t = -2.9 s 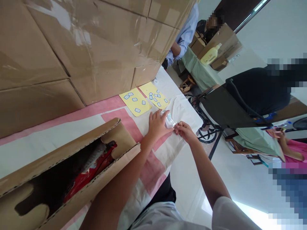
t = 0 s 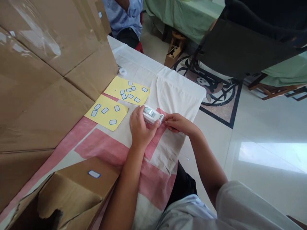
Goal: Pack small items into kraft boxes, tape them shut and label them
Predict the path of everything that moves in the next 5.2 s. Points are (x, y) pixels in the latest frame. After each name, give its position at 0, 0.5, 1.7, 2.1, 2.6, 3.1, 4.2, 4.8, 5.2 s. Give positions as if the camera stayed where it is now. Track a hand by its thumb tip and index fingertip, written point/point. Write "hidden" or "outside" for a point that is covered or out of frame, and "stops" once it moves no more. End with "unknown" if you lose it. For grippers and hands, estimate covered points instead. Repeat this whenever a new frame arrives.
white tape dispenser: (153, 116) (146, 114) (143, 113) (145, 114) (147, 115) (148, 115) (153, 119) stops
left hand: (159, 120)/(146, 106) (154, 119)/(136, 104) (153, 119)/(132, 103) (154, 119)/(134, 103) (156, 121)/(137, 104) (157, 122)/(139, 105) (158, 126)/(148, 107) (160, 125)/(146, 105) (160, 125)/(145, 106)
right hand: (165, 125)/(163, 125) (164, 120)/(162, 118) (153, 119)/(155, 118) (157, 119)/(157, 122) (163, 118)/(165, 122) (158, 118)/(168, 113) (163, 120)/(173, 118) (165, 126)/(171, 126) (162, 125)/(171, 126)

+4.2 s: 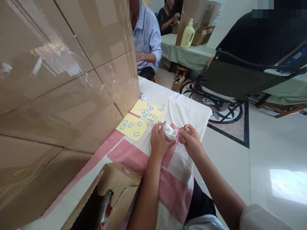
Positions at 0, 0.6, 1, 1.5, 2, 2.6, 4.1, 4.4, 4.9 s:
small kraft cardboard box: (108, 198) (108, 198) (108, 198) (108, 198) (108, 198) (108, 198) (108, 198) (110, 201) (125, 180)
strip of clear tape: (181, 130) (181, 134) (179, 132) hidden hidden hidden hidden hidden (139, 152)
left hand: (173, 138)/(166, 122) (175, 137)/(165, 121) (175, 137)/(164, 121) (207, 182)/(204, 146) unknown
right hand: (179, 132)/(187, 130) (179, 138)/(185, 138) (177, 137)/(184, 138) (185, 153)/(192, 154) outside unknown

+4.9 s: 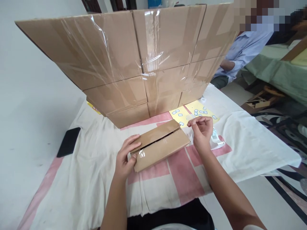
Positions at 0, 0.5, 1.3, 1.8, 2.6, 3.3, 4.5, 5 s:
small kraft cardboard box: (160, 145) (161, 149) (165, 151) (165, 153) (166, 152) (166, 154) stops
strip of clear tape: (189, 128) (190, 118) (165, 130) (165, 129) (164, 131) (167, 131) stops
left hand: (136, 153)/(141, 145) (143, 157)/(148, 155) (161, 151)/(157, 153) (162, 144)/(161, 140) (161, 145)/(166, 135) (160, 144)/(165, 138) stops
right hand: (193, 121)/(200, 122) (194, 125)/(202, 123) (170, 132)/(176, 127) (169, 130)/(174, 121) (165, 130)/(169, 122) (170, 132)/(174, 124) (179, 140)/(171, 136) (174, 135)/(171, 133)

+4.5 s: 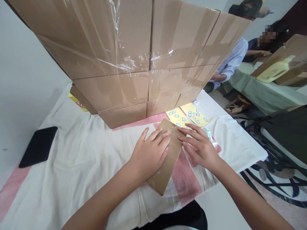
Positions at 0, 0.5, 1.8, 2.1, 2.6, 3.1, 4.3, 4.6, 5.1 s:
small kraft cardboard box: (165, 157) (164, 155) (162, 159) (162, 162) (163, 169) (163, 168) (171, 161) (170, 160) (168, 159)
strip of clear tape: (173, 132) (173, 132) (171, 133) (173, 136) (178, 145) (180, 148) (178, 149) (176, 150) (173, 152)
left hand: (166, 147)/(170, 141) (166, 146)/(169, 140) (164, 148)/(169, 142) (166, 151)/(171, 146) (166, 156)/(175, 155) (163, 164)/(176, 158) (160, 162)/(173, 155) (160, 162)/(171, 155) (157, 161)/(168, 155)
right hand: (184, 142)/(177, 139) (180, 138)/(177, 135) (180, 139)/(173, 138) (182, 142)/(174, 140) (198, 143)/(196, 151) (189, 120)/(189, 116) (207, 122)/(204, 119) (209, 121)/(206, 120) (212, 119)/(209, 119)

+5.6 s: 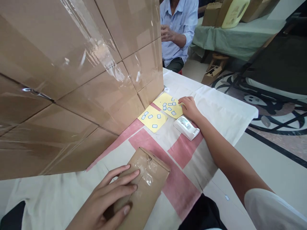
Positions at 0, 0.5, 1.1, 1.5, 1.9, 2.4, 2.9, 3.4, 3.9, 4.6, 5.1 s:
small kraft cardboard box: (138, 190) (139, 191) (139, 191) (138, 191) (139, 191) (138, 192) (139, 191) (138, 187) (141, 182) stops
strip of clear tape: (145, 175) (145, 175) (146, 175) (146, 175) (146, 176) (146, 175) (146, 176) (141, 175) (133, 181) (131, 181) (132, 184)
blue-bordered white label: hidden (183, 111) (182, 108) (182, 109) (182, 110) (183, 108) (177, 118) (170, 131) (160, 149) (159, 151) (159, 153)
left hand: (126, 201)/(137, 188) (126, 203)/(137, 187) (126, 202)/(137, 187) (126, 202)/(137, 186) (126, 201)/(137, 187) (126, 202)/(137, 187) (125, 202)/(136, 186) (121, 195)/(132, 183) (116, 194)/(127, 186) (116, 195)/(127, 185) (117, 200)/(127, 187)
right hand: (183, 106)/(177, 104) (184, 109)/(180, 111) (184, 107)/(181, 108) (184, 108)/(181, 107) (184, 111)/(180, 111) (185, 109)/(181, 110) (185, 105)/(182, 105) (167, 125)/(164, 128) (158, 150)/(154, 147) (158, 153)/(157, 152) (159, 155)/(157, 153)

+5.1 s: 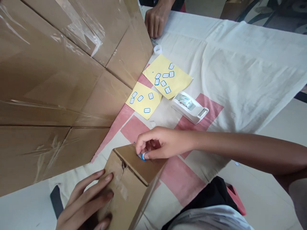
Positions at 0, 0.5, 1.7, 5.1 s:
small kraft cardboard box: (130, 185) (130, 185) (132, 187) (178, 8)
right hand: (144, 158)/(140, 157) (145, 159)/(141, 158) (148, 161)/(146, 162) (178, 27)/outside

